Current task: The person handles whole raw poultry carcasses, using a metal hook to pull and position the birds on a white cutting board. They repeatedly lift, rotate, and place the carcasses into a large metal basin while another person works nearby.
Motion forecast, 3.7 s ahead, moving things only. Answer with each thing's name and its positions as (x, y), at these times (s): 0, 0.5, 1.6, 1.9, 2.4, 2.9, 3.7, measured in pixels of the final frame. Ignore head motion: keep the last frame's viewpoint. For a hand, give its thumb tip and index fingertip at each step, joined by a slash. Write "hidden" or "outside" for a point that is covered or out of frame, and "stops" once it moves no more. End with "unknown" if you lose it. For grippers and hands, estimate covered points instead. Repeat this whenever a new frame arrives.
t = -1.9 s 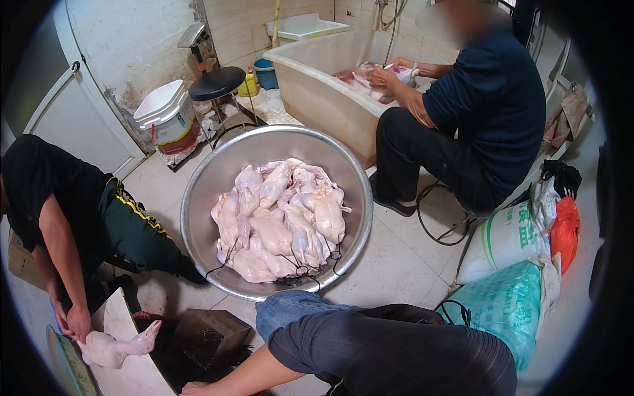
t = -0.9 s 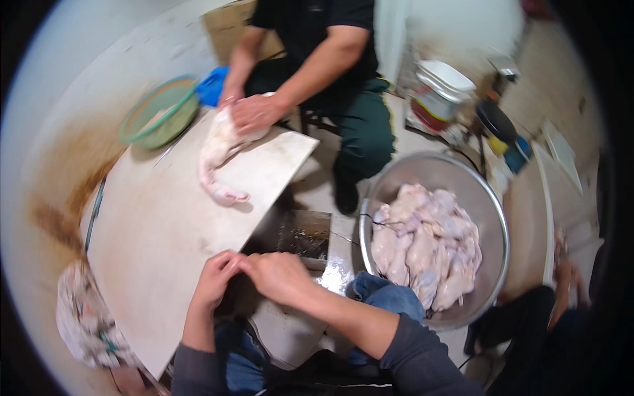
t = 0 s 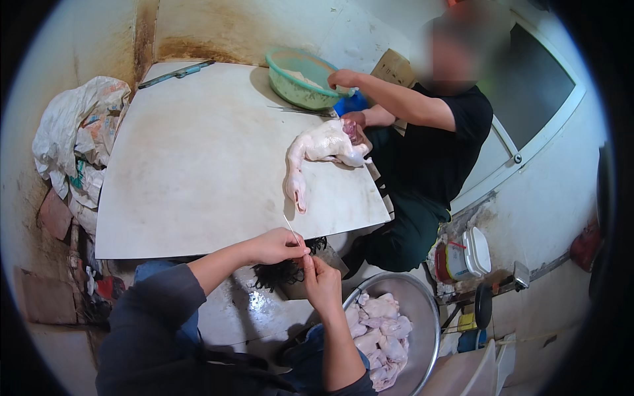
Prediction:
whole raw duck carcass: (327, 142) (327, 142) (327, 142) (327, 142) (253, 169) (243, 230) (227, 226)
thin metal skewer: (292, 231) (294, 234) (293, 233) (307, 227) (327, 227) (328, 222) (322, 219)
left hand: (307, 252)/(302, 260) (309, 252)/(303, 262) (307, 252)/(300, 262) (285, 191)/(279, 187) (256, 192)/(245, 185) (293, 228)/(310, 214) (291, 236)/(298, 233)
right hand: (306, 256)/(304, 265) (305, 256)/(302, 265) (302, 257)/(300, 266) (310, 256)/(308, 247) (298, 250)/(305, 239) (298, 250)/(319, 230) (299, 253)/(311, 244)

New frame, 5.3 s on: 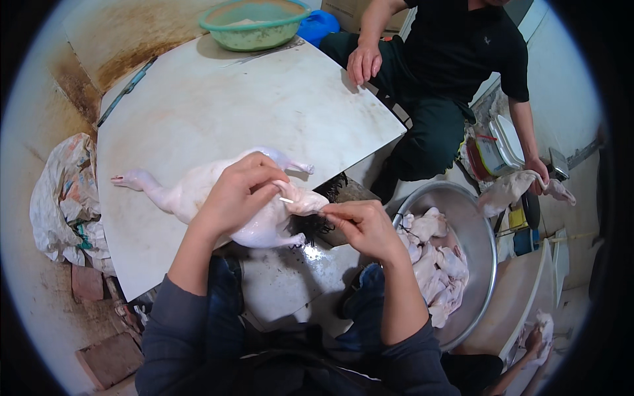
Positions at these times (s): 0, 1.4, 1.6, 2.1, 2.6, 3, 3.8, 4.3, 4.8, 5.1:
whole raw duck carcass: (228, 198) (241, 192) (240, 192) (249, 193) (253, 194) (258, 194) stops
thin metal skewer: (295, 204) hidden hidden hidden (295, 177) hidden hidden hidden hidden hidden
left hand: (275, 187)/(285, 177) (280, 190)/(279, 177) (278, 183)/(277, 172) (301, 196)/(295, 186) (274, 186)/(276, 179) (276, 182)/(273, 176) (264, 194)/(265, 184) (260, 188)/(260, 180) (272, 193)/(271, 186) (273, 190)/(273, 182)
right hand: (332, 214)/(326, 205) (332, 209)/(325, 208) (332, 216)/(327, 212) (325, 211)/(330, 181) (331, 214)/(326, 193) (341, 217)/(333, 198) (331, 211)/(326, 193) (332, 209)/(326, 192) (320, 212)/(317, 196) (306, 183)/(311, 161)

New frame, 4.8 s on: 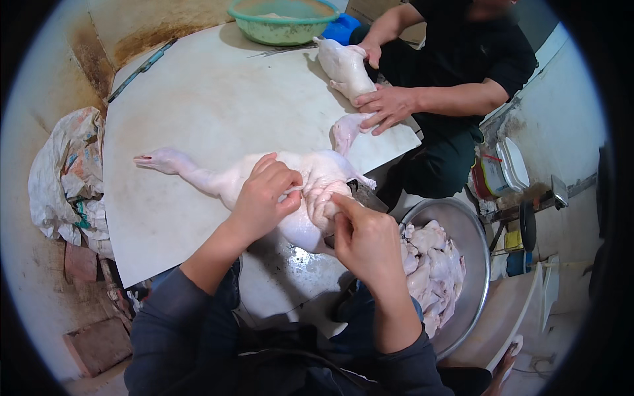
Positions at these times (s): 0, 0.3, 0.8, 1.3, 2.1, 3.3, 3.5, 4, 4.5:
whole raw duck carcass: (280, 190) (285, 189) (267, 146) (233, 163) (234, 166) (245, 149) (230, 150) (215, 173) (195, 169)
black metal double hook: hidden hidden hidden (344, 235) (332, 256) (392, 214) (370, 216) (340, 215) (321, 223)
left hand: (294, 191)/(295, 184) (295, 187)/(298, 180) (299, 183)/(292, 177) (272, 145)/(247, 161) (272, 140)/(250, 153) (268, 152)/(273, 126) (250, 166)/(265, 136) (210, 196)/(226, 152) (238, 164)/(219, 153)
right hand: (343, 215)/(341, 199) (332, 184)/(339, 164) (341, 234)/(345, 235) (350, 238)/(355, 237) (340, 255)/(344, 254) (385, 215)/(371, 209) (368, 218)/(353, 211) (335, 227)/(326, 213) (317, 234)/(307, 220)

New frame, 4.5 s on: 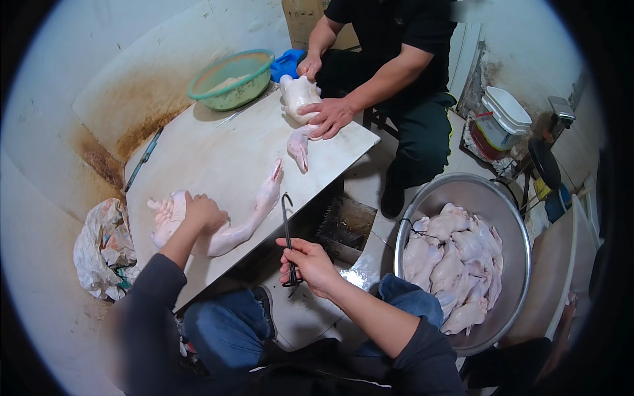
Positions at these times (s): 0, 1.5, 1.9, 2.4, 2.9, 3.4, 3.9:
whole raw duck carcass: (196, 227) (238, 205) (234, 207) (231, 205) (230, 202) (231, 201) (233, 197)
black metal double hook: (288, 241) (301, 231) (295, 233) (287, 231) (284, 236) (279, 241) (276, 251)
left hand: (226, 215)/(212, 211) (246, 196)/(247, 194) (240, 195)/(238, 182) (235, 196)/(237, 192) (265, 203)/(238, 185) (259, 209)/(240, 189) (230, 212)/(223, 195)
right hand: (286, 250)/(278, 242) (290, 243)/(290, 240) (288, 240)/(285, 239) (281, 238)/(276, 234) (274, 248)/(272, 244) (268, 253)/(266, 252) (285, 249)/(277, 255)

